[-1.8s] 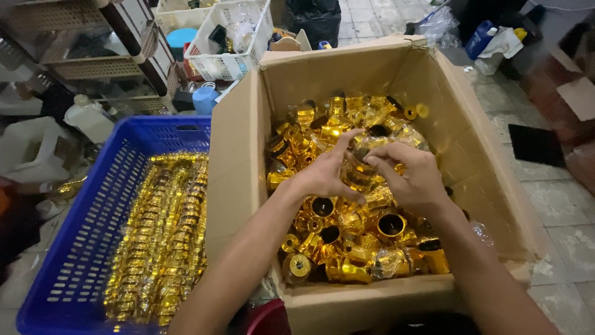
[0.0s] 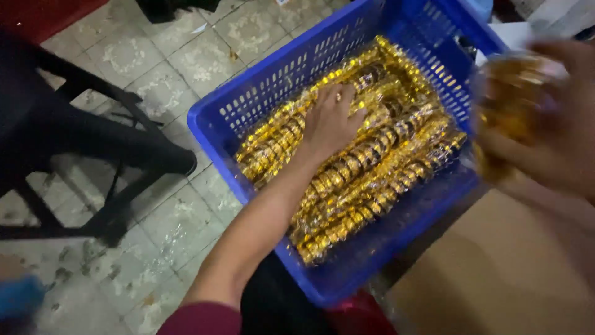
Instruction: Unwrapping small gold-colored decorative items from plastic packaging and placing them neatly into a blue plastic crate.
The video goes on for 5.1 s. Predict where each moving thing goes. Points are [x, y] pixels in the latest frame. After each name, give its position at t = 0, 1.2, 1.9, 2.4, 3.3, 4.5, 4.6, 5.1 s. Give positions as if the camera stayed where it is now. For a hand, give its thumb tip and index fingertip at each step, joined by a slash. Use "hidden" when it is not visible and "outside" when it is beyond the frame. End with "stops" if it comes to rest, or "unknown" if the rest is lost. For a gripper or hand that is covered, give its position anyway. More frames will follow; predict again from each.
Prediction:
left hand: [366, 114]/[354, 95] [359, 146]/[347, 132] [359, 143]/[348, 127] [366, 141]/[349, 123] [391, 132]/[389, 124] outside outside outside

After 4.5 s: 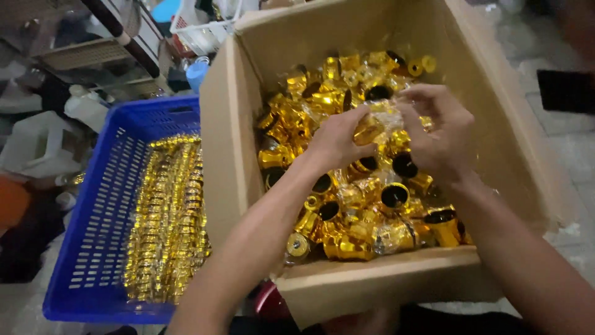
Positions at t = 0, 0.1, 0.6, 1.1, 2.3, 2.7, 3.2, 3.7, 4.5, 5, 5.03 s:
gold cups with loose clear plastic sleeve: [377, 126] [378, 113] [367, 114] [364, 116] [369, 125] [358, 107] [357, 110] [356, 115] [360, 120] stops
small gold cup with black interior: hidden hidden hidden hidden hidden [448, 89] [437, 105] [414, 102] [392, 108] stops
left hand: [384, 151]/[370, 126] [370, 140]/[358, 119] [353, 145]/[349, 109] [346, 151]/[343, 119] [345, 159]/[347, 117] [337, 150]/[324, 107] [338, 150]/[323, 112] [339, 151]/[330, 107] [348, 157]/[339, 119] stops
right hand: [397, 105]/[403, 92] [414, 101]/[426, 79] [398, 107]/[411, 106] [384, 124]/[396, 117] [392, 133]/[407, 105] [452, 101]/[466, 84] [438, 118]/[449, 78] [413, 110]/[433, 101] [379, 144]/[395, 121] [404, 116]/[401, 125] [402, 119]/[397, 119]

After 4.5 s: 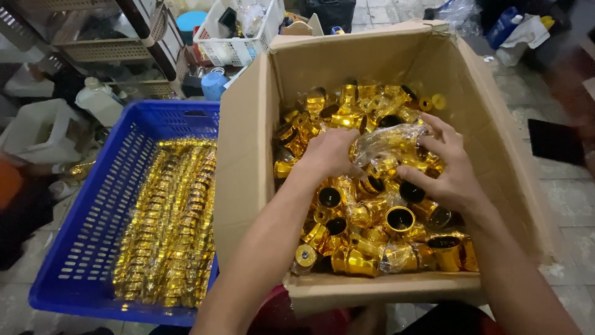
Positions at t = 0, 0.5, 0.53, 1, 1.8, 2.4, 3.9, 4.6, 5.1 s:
small gold cup with black interior: [412, 140] [412, 142] [412, 139] [410, 133] [421, 128] [413, 130] [383, 148] [370, 143] hidden
left hand: [363, 180]/[357, 144] [366, 176]/[360, 147] [367, 176]/[360, 147] [378, 182]/[371, 151] [379, 135]/[373, 134] [382, 158]/[376, 131] [374, 180]/[375, 149] [361, 175]/[366, 146] [363, 188]/[371, 151]
right hand: [397, 171]/[412, 152] [423, 148]/[418, 156] [421, 150]/[415, 150] [401, 153]/[414, 148] [409, 163]/[421, 125] [404, 165]/[410, 132] [405, 166]/[405, 156] [406, 159]/[412, 142] [396, 169]/[400, 155]

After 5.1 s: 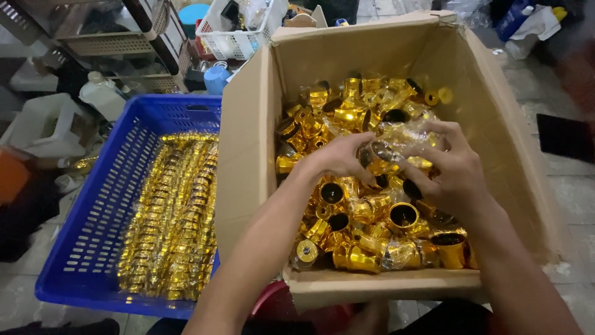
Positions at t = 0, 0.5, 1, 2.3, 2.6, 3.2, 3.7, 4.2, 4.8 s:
left hand: [367, 183]/[376, 147] [370, 179]/[380, 155] [373, 175]/[375, 143] [380, 178]/[382, 145] [381, 178]/[384, 143] [372, 175]/[375, 140] [372, 179]/[379, 149] [369, 181]/[372, 155] [375, 182]/[379, 147]
right hand: [402, 164]/[406, 150] [410, 162]/[419, 155] [426, 159]/[419, 152] [410, 158]/[406, 158] [416, 152]/[404, 156] [417, 162]/[413, 153] [405, 168]/[401, 163] [397, 181]/[400, 179] [402, 173]/[419, 187]

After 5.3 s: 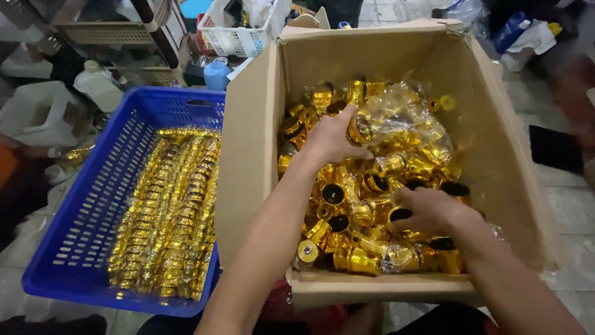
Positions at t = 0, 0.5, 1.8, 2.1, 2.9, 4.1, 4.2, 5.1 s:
gold cups with loose clear plastic sleeve: [377, 121] [372, 126] [379, 145] [380, 143] [385, 145] stops
small gold cup with black interior: [402, 215] [435, 154] [423, 144] [422, 135] [422, 132] [438, 149] [436, 144] [427, 146]
left hand: [372, 160]/[357, 123] [342, 154]/[346, 125] [362, 170]/[360, 136] [367, 171]/[364, 139] [371, 174]/[371, 148] [373, 174]/[372, 148] [373, 172]/[374, 143] [370, 172]/[369, 149]
right hand: [391, 229]/[399, 205] [425, 172]/[428, 140] [437, 142]/[432, 143] [436, 149]/[423, 134] [422, 164]/[421, 151] [445, 146]/[429, 152] [451, 151]/[427, 152] [433, 148]/[432, 162]

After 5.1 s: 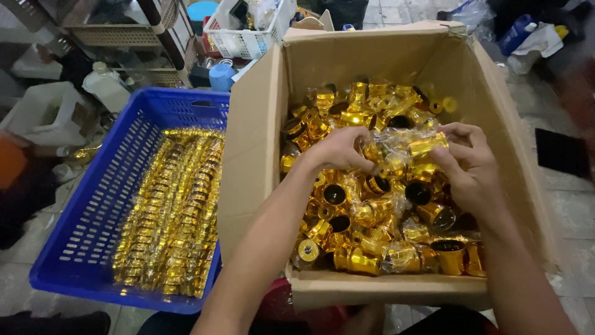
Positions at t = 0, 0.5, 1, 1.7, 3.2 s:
gold cups with loose clear plastic sleeve: [384, 149] [383, 148] [381, 144] [381, 147] [393, 172]
small gold cup with black interior: [429, 146] [425, 142] [419, 142] [410, 138] [404, 165]
left hand: [372, 172]/[371, 149] [375, 177]/[374, 138] [368, 171]/[371, 138] [376, 179]/[375, 149] [398, 200]/[410, 158]
right hand: [435, 148]/[434, 163] [411, 172]/[419, 144] [423, 171]/[427, 160] [411, 169]/[420, 140] [425, 157]/[418, 150]

